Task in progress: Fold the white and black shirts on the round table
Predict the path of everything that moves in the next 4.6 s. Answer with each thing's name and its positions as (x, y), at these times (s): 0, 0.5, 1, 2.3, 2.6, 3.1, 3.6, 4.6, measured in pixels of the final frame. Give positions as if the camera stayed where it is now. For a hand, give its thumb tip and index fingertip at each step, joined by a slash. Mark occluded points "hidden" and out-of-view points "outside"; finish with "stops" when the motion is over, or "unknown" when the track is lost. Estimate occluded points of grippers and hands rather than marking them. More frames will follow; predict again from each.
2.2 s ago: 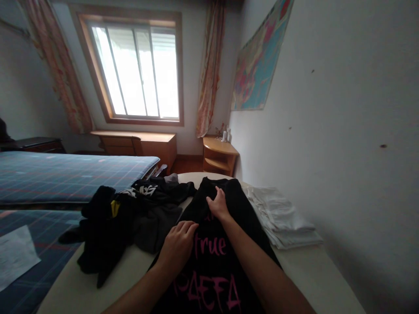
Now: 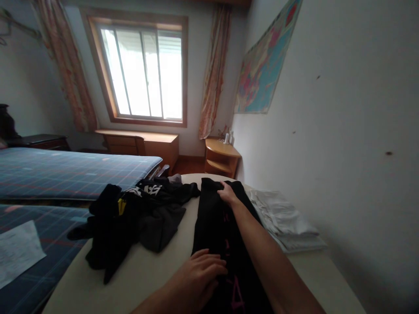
black shirt with pink lettering: (226, 244) (229, 251) (232, 256) (227, 246) (228, 258) (232, 265) stops
left hand: (213, 282)/(229, 274) (226, 296)/(234, 297) (226, 300)/(241, 286) (211, 281)/(226, 271) outside outside outside outside
right hand: (219, 191)/(218, 180) (215, 208)/(219, 195) (218, 219)/(221, 205) (215, 201)/(218, 193) (223, 229)/(222, 215) (236, 254)/(231, 236) (237, 256)/(231, 237) (229, 254)/(222, 252)

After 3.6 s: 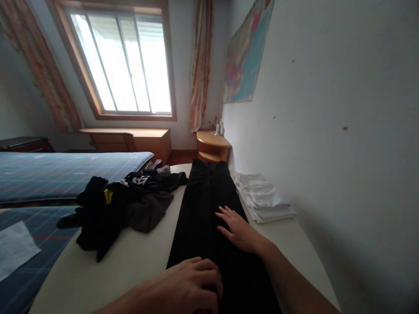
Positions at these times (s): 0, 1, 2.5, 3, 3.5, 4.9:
black shirt with pink lettering: (212, 234) (213, 234) (214, 244) (215, 246) (215, 255) (214, 258)
right hand: (218, 228)/(214, 214) (211, 226)/(205, 226) outside/(222, 304) outside/(231, 306) outside outside

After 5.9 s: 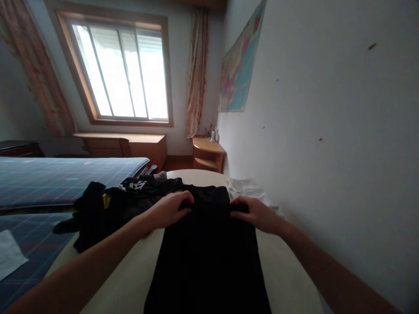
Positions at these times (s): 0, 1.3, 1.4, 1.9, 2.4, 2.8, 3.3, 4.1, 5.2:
black shirt with pink lettering: (209, 249) (203, 260) (203, 259) (203, 251) stops
left hand: (188, 209)/(192, 204) (188, 214)/(192, 206) (186, 212)/(189, 207) (185, 211)/(191, 208) (182, 209)/(188, 205) (195, 218)/(198, 211) (193, 216)/(198, 209) (198, 221)/(194, 221) (179, 207)/(179, 198)
right hand: (232, 214)/(229, 206) outside (204, 292)/(199, 294) (196, 213)/(196, 213) (196, 216)/(198, 212) (215, 214)/(213, 211) (214, 214)/(209, 210) (210, 217)/(214, 216) (226, 205)/(220, 200)

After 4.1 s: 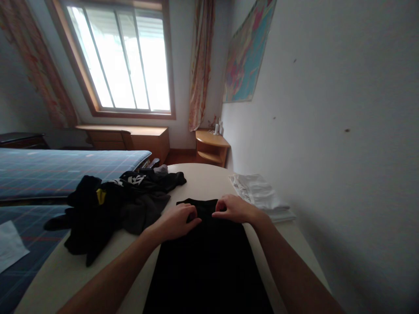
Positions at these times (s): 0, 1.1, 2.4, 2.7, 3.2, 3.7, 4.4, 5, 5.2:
black shirt with pink lettering: (206, 255) (206, 253) (206, 256) (207, 254) (205, 242) (205, 247) (205, 249) (206, 263) (206, 258)
left hand: (200, 221)/(196, 221) (180, 204)/(180, 195) (190, 211)/(187, 198) (177, 211)/(175, 198) (178, 198)/(176, 187) (194, 223)/(195, 202) outside/(194, 308) (202, 229)/(209, 217) (203, 213)/(201, 201)
right hand: (213, 217)/(218, 215) (230, 203)/(224, 197) (210, 224)/(209, 209) (236, 215)/(235, 204) (235, 203)/(228, 195) (214, 232)/(210, 218) (228, 310)/(224, 310) (212, 240)/(209, 232) (209, 222)/(210, 204)

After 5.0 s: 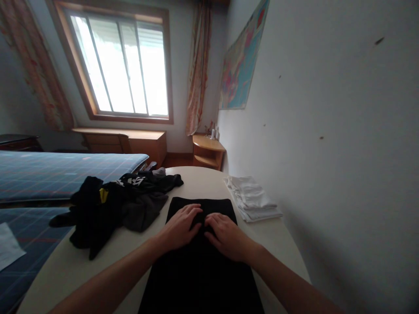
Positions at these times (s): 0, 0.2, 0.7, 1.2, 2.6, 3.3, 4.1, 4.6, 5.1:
black shirt with pink lettering: (201, 253) (201, 251) (202, 247) (202, 244) (201, 259) (205, 260) (205, 259) (203, 260) (199, 262)
left hand: (198, 224)/(204, 214) (198, 211)/(197, 200) (187, 204)/(185, 197) (180, 209)/(182, 202) (144, 268)/(163, 259) (203, 277)/(220, 241) (199, 298)/(228, 278) (193, 251)/(203, 252) (182, 228)/(181, 217)
right hand: (206, 233)/(204, 227) (204, 218)/(205, 203) (215, 205)/(216, 200) (221, 210)/(217, 202) (253, 284)/(222, 257) (245, 226)/(234, 222) (240, 229)/(233, 227) (201, 239)/(194, 221) (203, 233)/(203, 222)

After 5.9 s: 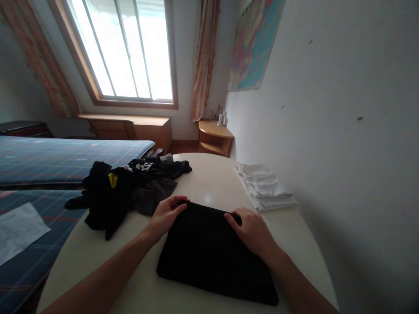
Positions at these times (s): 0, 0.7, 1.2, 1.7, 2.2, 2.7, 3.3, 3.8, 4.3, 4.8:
black shirt with pink lettering: (214, 249) (219, 240) (219, 239) (234, 227) (238, 226) (244, 179) (270, 181) stops
left hand: (190, 204)/(188, 200) (211, 247)/(217, 217) (206, 278)/(226, 249) (199, 233)/(209, 213) (208, 246)/(219, 225) (203, 232)/(208, 214) (204, 232)/(209, 214) (203, 232)/(209, 215) (189, 212)/(194, 198) (125, 182)/(123, 172)
right hand: (226, 214)/(230, 219) (214, 236)/(208, 214) (209, 210)/(211, 207) (231, 197)/(235, 195) (239, 199)/(239, 190) (240, 160)/(242, 153) (270, 170)/(273, 172) (249, 172)/(258, 168) (217, 195)/(221, 187) (219, 204)/(219, 193)

